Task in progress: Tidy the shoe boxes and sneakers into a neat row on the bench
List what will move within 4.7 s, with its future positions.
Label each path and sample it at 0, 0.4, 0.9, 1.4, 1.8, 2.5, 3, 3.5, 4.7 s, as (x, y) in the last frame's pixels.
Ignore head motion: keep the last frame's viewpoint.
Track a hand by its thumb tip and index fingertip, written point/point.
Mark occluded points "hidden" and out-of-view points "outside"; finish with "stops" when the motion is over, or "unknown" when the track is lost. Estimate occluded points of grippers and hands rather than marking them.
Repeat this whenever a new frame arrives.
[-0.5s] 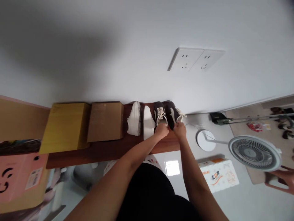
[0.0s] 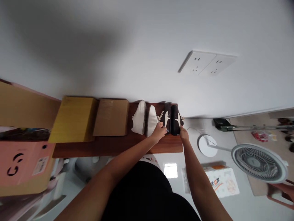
yellow shoe box: (73, 120) (73, 120) (73, 120) (72, 121) (83, 119) (88, 119) (81, 121) (72, 124) (79, 122)
left hand: (164, 129)/(161, 124) (120, 147)/(123, 144) (68, 152)/(75, 147) (49, 156)/(58, 151) (51, 137)/(54, 131) unknown
right hand: (181, 126)/(177, 130) (174, 135)/(176, 133) (106, 141)/(108, 131) (110, 138)/(112, 127) (85, 139)/(94, 134) (86, 124)/(98, 122) (76, 126)/(86, 125) (72, 131)/(83, 128) (72, 132)/(89, 123)

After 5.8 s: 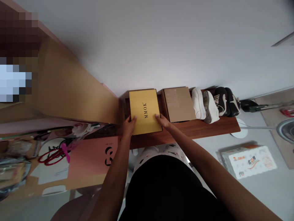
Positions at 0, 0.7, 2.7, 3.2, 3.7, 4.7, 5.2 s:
brown shoe box: (179, 104) (179, 104) (174, 107) (174, 108) (181, 106) (175, 105) (173, 105)
left hand: (136, 118)/(133, 115) (135, 118)/(131, 115) (175, 116)/(165, 109) unknown
right hand: (154, 114)/(154, 115) (154, 116)/(156, 113) (184, 110)/(174, 109) (184, 112)/(179, 108) (197, 110)/(193, 104) (187, 108)/(182, 109) (183, 108)/(180, 109)

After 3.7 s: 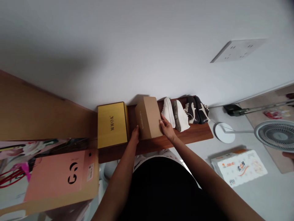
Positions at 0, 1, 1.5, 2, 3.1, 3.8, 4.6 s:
brown shoe box: (149, 117) (145, 116) stops
white sneaker: (181, 116) (181, 116) (181, 116) (181, 116) (178, 115) (178, 110) (175, 110)
left hand: (138, 124)/(140, 125) (136, 123)/(134, 121) (136, 123)/(133, 121) (136, 123)/(134, 120) (172, 127)/(168, 123) (173, 124)/(171, 121) (171, 123)/(172, 122)
right hand: (159, 121)/(160, 115) (154, 119)/(153, 119) (153, 119)/(153, 119) (152, 119)/(153, 116) (180, 129)/(182, 126) (177, 125)/(178, 122) (174, 124)/(174, 122)

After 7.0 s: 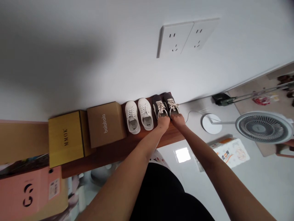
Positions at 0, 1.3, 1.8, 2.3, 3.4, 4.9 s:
yellow shoe box: (67, 138) (65, 140) (60, 146) (62, 142) (63, 139) (63, 139)
brown shoe box: (106, 124) (107, 125) (99, 129) (106, 124) (103, 124) (103, 124)
right hand: (171, 120)/(172, 119) (112, 139)/(114, 139) (99, 153)/(101, 149) (105, 150)/(104, 147) (148, 122)/(148, 121) (181, 115)/(181, 115)

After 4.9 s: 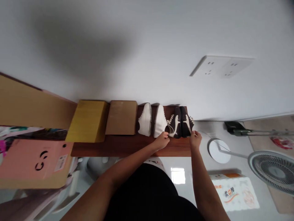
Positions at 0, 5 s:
yellow shoe box: (88, 121) (77, 122)
left hand: (169, 140)/(170, 136) (74, 137)/(75, 128)
right hand: (193, 131)/(193, 131) (84, 131)/(88, 130)

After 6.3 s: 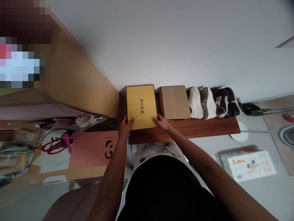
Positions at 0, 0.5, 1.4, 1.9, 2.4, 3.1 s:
left hand: (134, 118)/(129, 115) (135, 118)/(131, 114) (168, 109)/(159, 105) (167, 108)/(164, 108) (176, 114)/(167, 109) (168, 114)/(165, 115)
right hand: (152, 117)/(151, 115) (153, 118)/(152, 116) (186, 107)/(189, 104) (183, 108)/(183, 109) (183, 111)/(174, 113) (194, 114)/(193, 106)

